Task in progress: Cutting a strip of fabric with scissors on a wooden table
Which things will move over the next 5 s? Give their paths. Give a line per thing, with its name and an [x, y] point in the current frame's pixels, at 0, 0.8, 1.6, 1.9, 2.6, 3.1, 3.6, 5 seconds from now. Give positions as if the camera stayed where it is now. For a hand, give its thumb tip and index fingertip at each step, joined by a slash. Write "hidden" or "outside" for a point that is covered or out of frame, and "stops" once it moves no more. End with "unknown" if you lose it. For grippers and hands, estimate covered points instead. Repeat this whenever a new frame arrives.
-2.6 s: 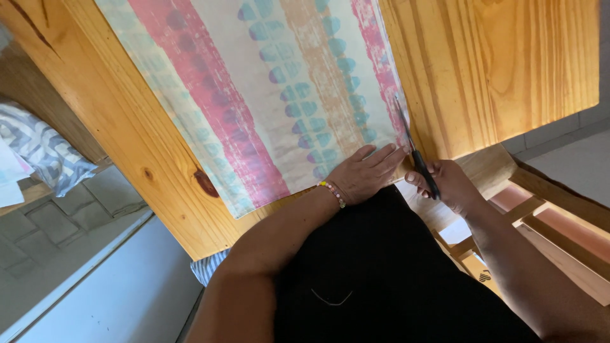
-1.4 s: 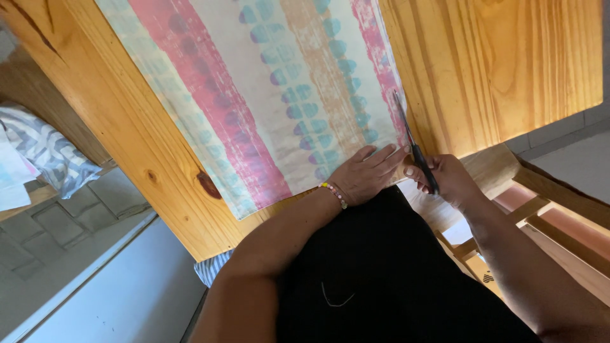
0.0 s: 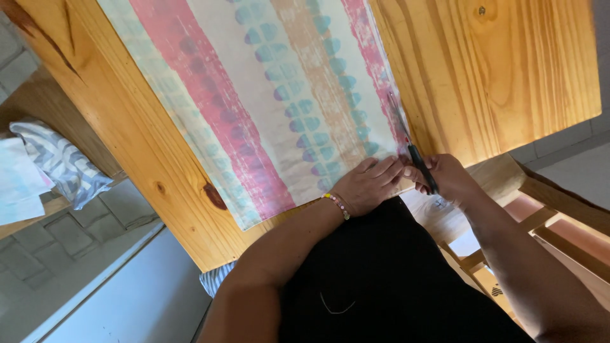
black-handled scissors: [411, 147] [410, 142] [409, 139] [412, 138] [412, 139] [410, 136] [409, 134] [406, 126]
left hand: [401, 183]/[404, 172] [401, 185]/[403, 172] [404, 184]/[406, 172] [393, 181]/[401, 158] [378, 207]/[406, 151] [379, 206]/[404, 152] [380, 205]/[402, 156] [380, 202]/[403, 157]
right hand: [400, 170]/[415, 180] [399, 164]/[414, 176] [397, 166]/[412, 174] [402, 163]/[416, 174] [395, 167]/[417, 176] [404, 164]/[416, 170] [397, 162]/[416, 172] [397, 153]/[411, 162]

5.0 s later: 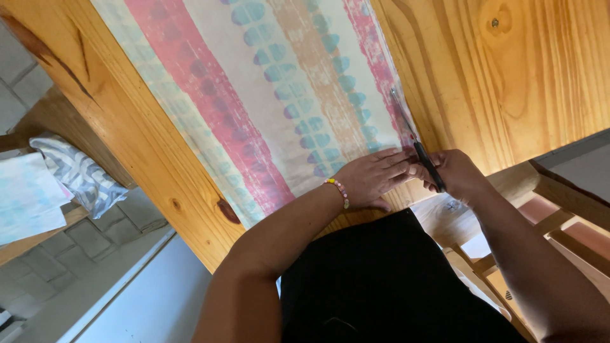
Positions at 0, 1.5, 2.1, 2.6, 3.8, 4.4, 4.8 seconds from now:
black-handled scissors: [417, 143] [413, 134] [411, 129] [411, 125] [405, 113] [404, 107] [403, 104]
right hand: [407, 170]/[422, 178] [404, 160]/[418, 171] [402, 158]/[417, 168] [398, 155]/[416, 166] [391, 145]/[413, 155] [392, 140]/[411, 150] [395, 136]/[414, 145]

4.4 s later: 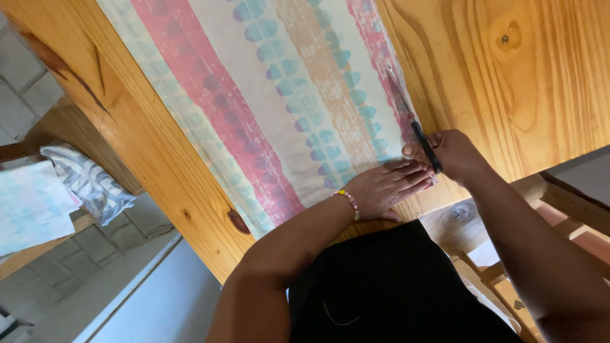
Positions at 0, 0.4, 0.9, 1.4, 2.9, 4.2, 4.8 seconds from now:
black-handled scissors: [414, 122] [413, 119] [411, 115] [410, 110] [405, 97] [402, 87] [397, 81]
right hand: [402, 154]/[421, 164] [405, 150]/[424, 159] [401, 146]/[420, 155] [397, 142]/[417, 152] [396, 126]/[415, 136] [393, 118]/[409, 128] [388, 111]/[405, 125]

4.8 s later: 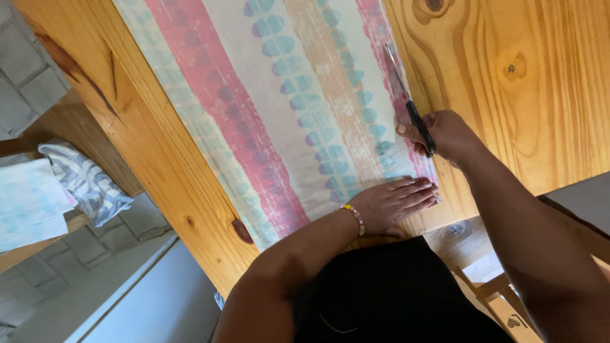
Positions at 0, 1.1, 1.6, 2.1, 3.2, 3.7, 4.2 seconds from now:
black-handled scissors: [410, 101] [407, 88] [405, 84] [403, 78] [400, 73] [399, 71] [399, 65]
left hand: [406, 247]/[435, 198] [404, 246]/[435, 197] [406, 246]/[435, 198] [406, 246]/[434, 197] [394, 200]/[430, 142] stops
right hand: [400, 129]/[416, 143] [392, 116]/[414, 131] [391, 111]/[411, 127] [389, 105]/[407, 121] [399, 112]/[401, 120] [400, 112]/[400, 117] [401, 105]/[402, 113]

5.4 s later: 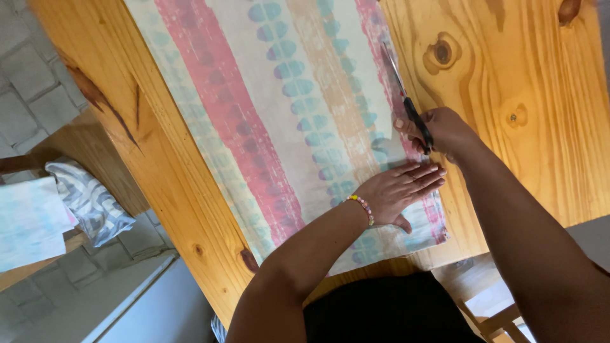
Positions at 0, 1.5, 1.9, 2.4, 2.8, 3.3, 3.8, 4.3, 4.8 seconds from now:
black-handled scissors: [407, 99] [400, 82] [398, 77] [397, 73] [396, 70] [393, 65] [392, 59] [390, 54] [388, 45]
right hand: [408, 129]/[412, 137] [402, 117]/[404, 124] [392, 107]/[404, 121] [387, 101]/[403, 117] [381, 94]/[401, 114] [376, 90]/[397, 110] [380, 87]/[398, 105] [385, 85]/[395, 100] [387, 78]/[394, 93]

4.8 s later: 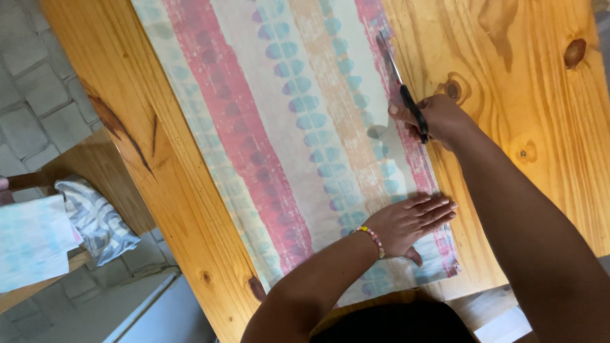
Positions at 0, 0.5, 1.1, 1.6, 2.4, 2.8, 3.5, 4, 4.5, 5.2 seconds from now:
black-handled scissors: [402, 86] [401, 81] [401, 80] [400, 78] [399, 73] [399, 68] [395, 62] [393, 57] [390, 49] [388, 40]
right hand: [401, 116]/[408, 130] [392, 107]/[408, 125] [393, 109]/[407, 122] [390, 108]/[407, 123] [388, 99]/[405, 115] [392, 97]/[403, 111] [385, 90]/[398, 106] [389, 85]/[401, 101] [380, 74]/[398, 95] [372, 62]/[396, 84]

